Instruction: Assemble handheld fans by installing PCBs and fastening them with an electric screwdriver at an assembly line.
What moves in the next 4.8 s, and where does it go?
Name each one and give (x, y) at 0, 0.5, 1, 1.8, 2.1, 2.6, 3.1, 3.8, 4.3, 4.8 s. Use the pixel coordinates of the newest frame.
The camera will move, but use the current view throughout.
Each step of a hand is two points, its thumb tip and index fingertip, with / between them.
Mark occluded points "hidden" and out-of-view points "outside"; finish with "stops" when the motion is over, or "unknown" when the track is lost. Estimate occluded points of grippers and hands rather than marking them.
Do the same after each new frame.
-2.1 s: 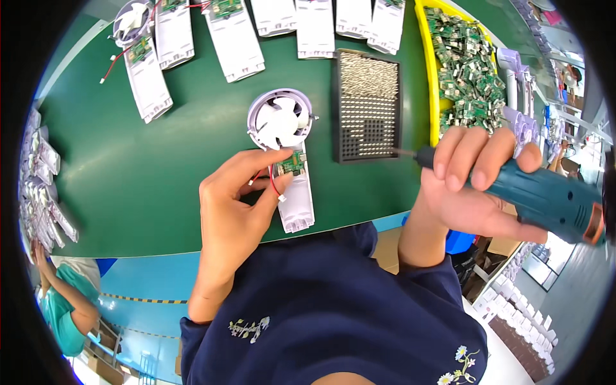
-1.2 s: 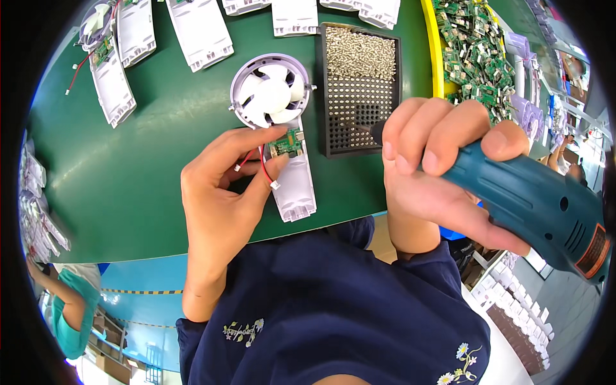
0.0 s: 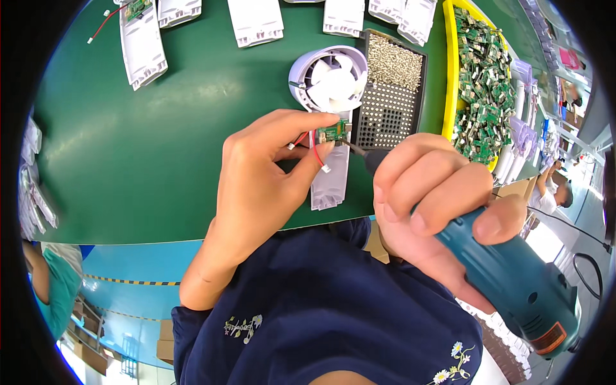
teal electric screwdriver: (486, 252) (477, 254) (507, 233) (394, 127) (379, 132) (376, 130) (376, 135) (380, 136) (400, 133) (405, 125)
lilac fan housing with circuit board: (330, 123) (329, 126) (323, 124) (323, 151) (319, 160) (318, 160) (313, 159) (312, 155) (333, 152) (342, 139)
left hand: (323, 143)/(332, 117) (323, 146)/(337, 117) (322, 144)/(334, 116) (315, 173)/(324, 144) (308, 180)/(313, 150) (309, 181)/(312, 147) (310, 181)/(309, 147) (306, 180)/(307, 150) (321, 165)/(329, 135) (322, 153)/(328, 126)
right hand: (479, 329)/(507, 236) (470, 334)/(491, 242) (504, 293)/(520, 185) (346, 162)/(354, 145) (331, 174)/(341, 167) (333, 177)/(343, 164) (328, 182)/(340, 168) (328, 177)/(340, 170) (348, 165)/(342, 153) (347, 162)/(346, 152)

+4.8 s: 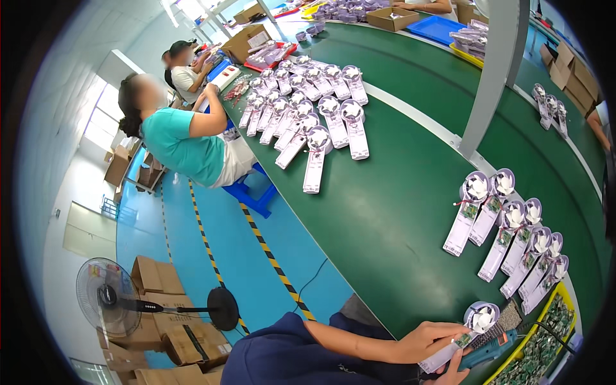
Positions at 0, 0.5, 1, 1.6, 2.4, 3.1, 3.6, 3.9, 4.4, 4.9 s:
teal electric screwdriver: (487, 352) (487, 351) (486, 351) (484, 347) (489, 353) (509, 369) (527, 351) (503, 367) stops
lilac fan housing with circuit board: (465, 337) (458, 337) (461, 335) (460, 335) (464, 338) (463, 330) (457, 312) stops
left hand: (452, 337)/(465, 328) (446, 343)/(457, 332) (436, 332)/(445, 326) (435, 331)/(446, 325) (440, 334)/(450, 328) (444, 326)/(452, 319) (441, 311)/(451, 305) (442, 310)/(453, 304) (443, 313)/(455, 307) (443, 316)/(454, 310)
right hand: (450, 352)/(450, 349) (451, 354)/(455, 351) (444, 349)/(448, 349) (442, 349)/(446, 348) (446, 353)/(451, 352) (480, 377)/(489, 382) (500, 352)/(524, 350) (536, 274)/(561, 275) (544, 262)/(548, 266) (548, 262)/(549, 269)

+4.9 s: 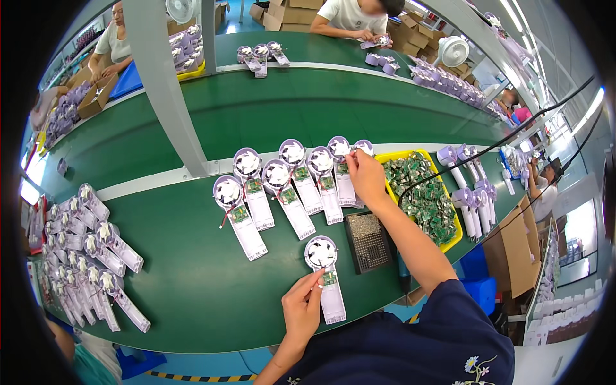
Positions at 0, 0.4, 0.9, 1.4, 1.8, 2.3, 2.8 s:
pair of lilac fan housings with circuit boards: (352, 169) (360, 171) (362, 164) (321, 66) (299, 61) stops
left hand: (320, 282)/(320, 270) (322, 282)/(322, 270) (322, 283)/(323, 271) (310, 294)/(311, 286) (308, 302)/(311, 293) (301, 279)/(302, 268) (301, 287)/(300, 275)
right hand: (348, 157)/(355, 159) (358, 156)/(375, 145) (359, 145)/(363, 151) (320, 54)/(326, 57) (296, 55)/(301, 54) (305, 82)/(305, 90) (327, 203)/(323, 180)

